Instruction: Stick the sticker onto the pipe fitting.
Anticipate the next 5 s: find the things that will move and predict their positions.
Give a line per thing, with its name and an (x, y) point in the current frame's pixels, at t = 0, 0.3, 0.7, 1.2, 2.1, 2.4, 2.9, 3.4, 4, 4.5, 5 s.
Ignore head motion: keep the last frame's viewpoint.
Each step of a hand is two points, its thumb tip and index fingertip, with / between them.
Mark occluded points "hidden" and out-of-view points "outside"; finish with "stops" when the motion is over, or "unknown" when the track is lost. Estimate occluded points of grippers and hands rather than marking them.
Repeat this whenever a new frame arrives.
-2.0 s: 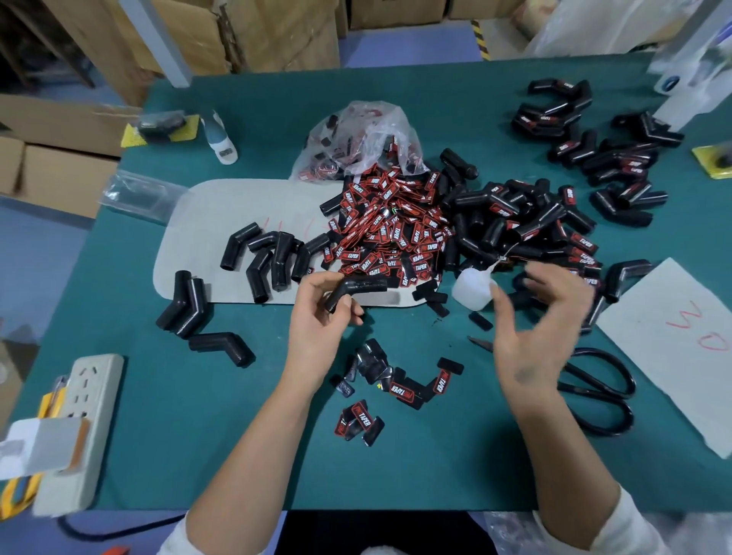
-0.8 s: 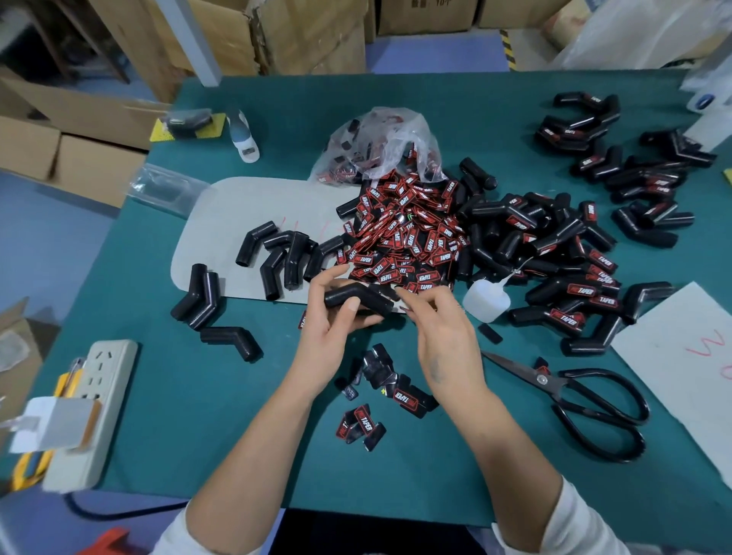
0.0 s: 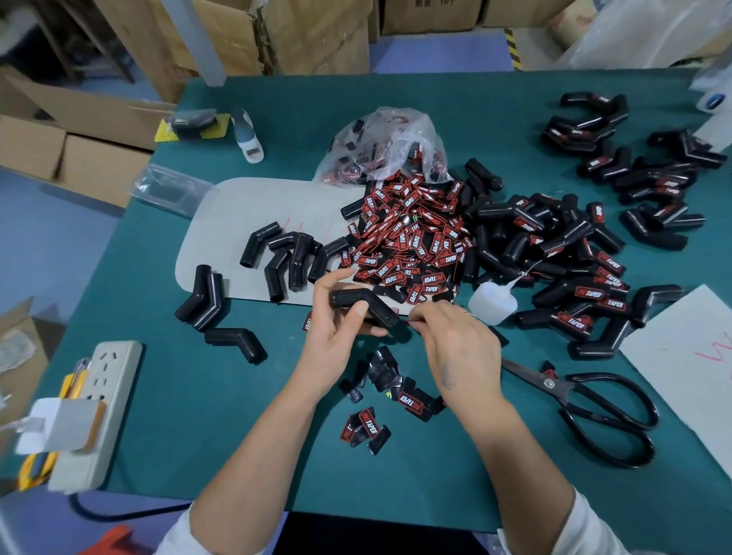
red and black logo sticker: (406, 317) (411, 307) (403, 320) (396, 323) stops
left hand: (361, 298)/(353, 268) (361, 301)/(356, 270) (367, 301)/(357, 265) (375, 307)/(366, 266) (376, 316)/(367, 275) (374, 315)/(366, 273) (376, 315)/(368, 273) stops
right hand: (419, 321)/(418, 324) (415, 314)/(418, 310) (407, 317)/(406, 316) (399, 322)/(401, 324) stops

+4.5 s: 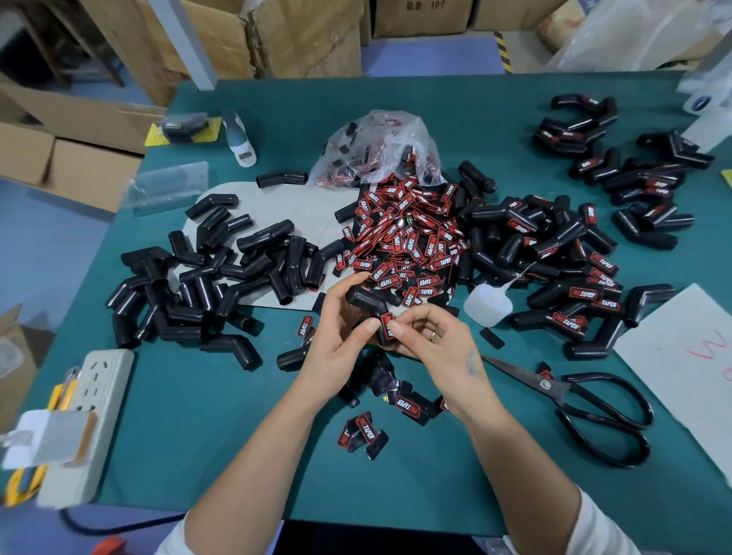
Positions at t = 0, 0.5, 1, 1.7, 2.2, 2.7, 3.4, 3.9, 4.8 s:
red and black logo sticker: (388, 326) (387, 326) (387, 325) (386, 325) (376, 311) (387, 309) (395, 313) stops
left hand: (374, 314)/(363, 272) (372, 316)/(365, 272) (374, 319)/(362, 275) (375, 324)/(365, 282) (367, 305)/(338, 265) (376, 306)/(364, 291) (388, 313)/(382, 297) (387, 315)/(383, 299) (389, 320)/(385, 302)
right hand: (392, 327)/(395, 327) (392, 327)/(395, 327) (391, 326)/(394, 326) (388, 328)/(393, 328) (409, 309)/(400, 317) (393, 321)/(392, 311) (399, 319)/(399, 316) (397, 325)/(400, 317) (399, 321)/(401, 324)

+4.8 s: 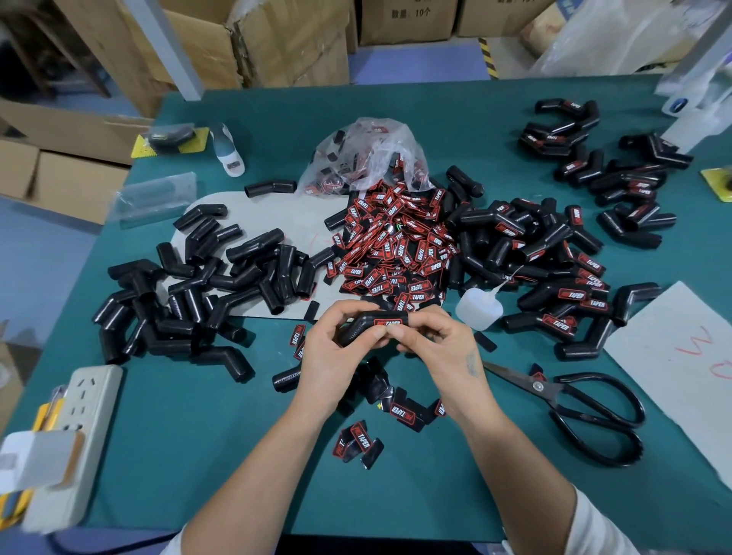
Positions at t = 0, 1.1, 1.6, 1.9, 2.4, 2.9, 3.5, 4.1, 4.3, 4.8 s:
right hand: (391, 328)/(393, 331) (393, 331)/(395, 330) (390, 331)/(392, 332) (388, 329)/(389, 331) (391, 328)/(391, 331) (388, 327)/(389, 326) (392, 323)/(389, 325) (400, 318)/(394, 328) (401, 318)/(393, 327) (408, 315)/(407, 304)

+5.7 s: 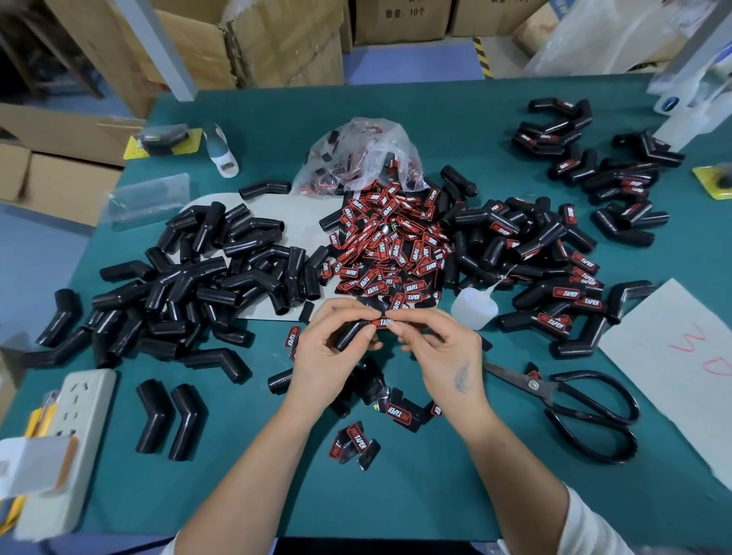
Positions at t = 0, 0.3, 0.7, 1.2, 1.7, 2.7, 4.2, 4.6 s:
right hand: (395, 321)/(391, 309) (396, 321)/(389, 311) (394, 324)/(387, 313) (396, 322)/(389, 312) (393, 322)/(389, 310) (388, 328)/(383, 317) (392, 327)/(386, 314) (384, 332)/(388, 316)

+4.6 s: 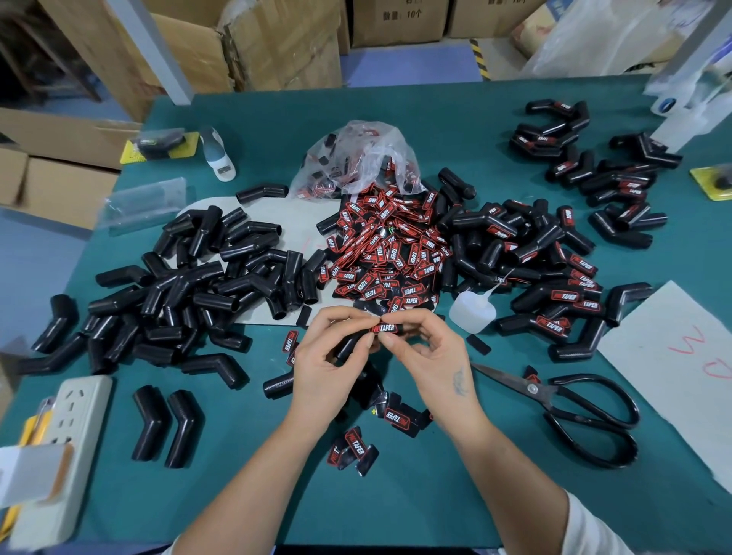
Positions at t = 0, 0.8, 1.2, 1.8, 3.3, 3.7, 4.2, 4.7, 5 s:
left hand: (366, 335)/(374, 320) (368, 334)/(367, 306) (372, 338)/(365, 298) (370, 335)/(359, 299) (371, 335)/(371, 325) (371, 336)/(374, 326) (372, 338)/(376, 329) (371, 339)/(374, 331) (368, 334)/(374, 324)
right hand: (382, 337)/(385, 321) (380, 339)/(382, 305) (380, 338)/(384, 305) (393, 331)/(390, 295) (382, 334)/(379, 319) (385, 331)/(379, 321) (384, 335)/(387, 314) (393, 333)/(391, 308) (393, 330)/(392, 307)

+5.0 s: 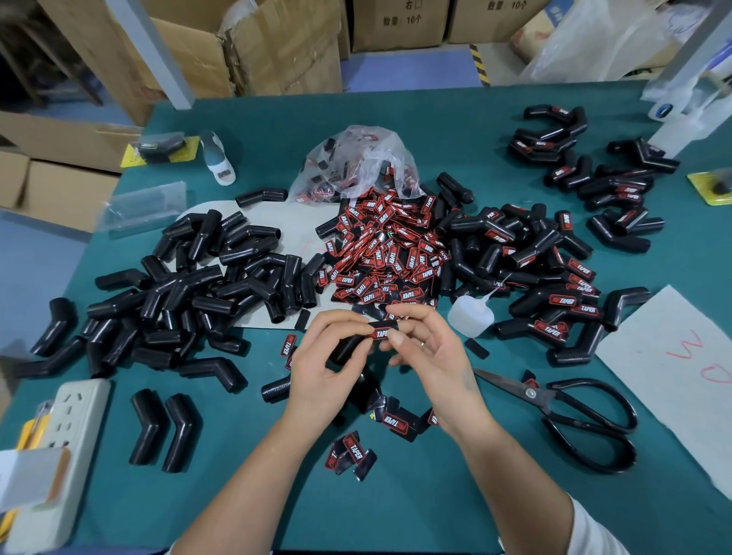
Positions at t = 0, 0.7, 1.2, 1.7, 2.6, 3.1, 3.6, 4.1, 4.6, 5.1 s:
black angled pipe fitting: (363, 335) (356, 340) (357, 336) (355, 336) (364, 335) (356, 334) (357, 334) (358, 340) (344, 296) (441, 225)
red and black logo sticker: (381, 333) (376, 334) (377, 332) (374, 331) (380, 338) (372, 339) (374, 334) (379, 337) (359, 291) hidden
left hand: (366, 338)/(372, 328) (370, 338)/(373, 331) (364, 336)/(373, 326) (361, 332)/(369, 321) (369, 341)/(370, 309) (358, 334)/(357, 310) (359, 330)/(358, 313) (366, 341)/(374, 332) (342, 303)/(356, 281) (435, 236)/(443, 211)
right hand: (391, 334)/(390, 311) (384, 336)/(378, 327) (392, 331)/(384, 309) (397, 329)/(385, 305) (381, 336)/(388, 299) (385, 333)/(387, 295) (390, 331)/(386, 299) (387, 336)/(384, 302) (403, 324)/(404, 297) (391, 337)/(379, 320)

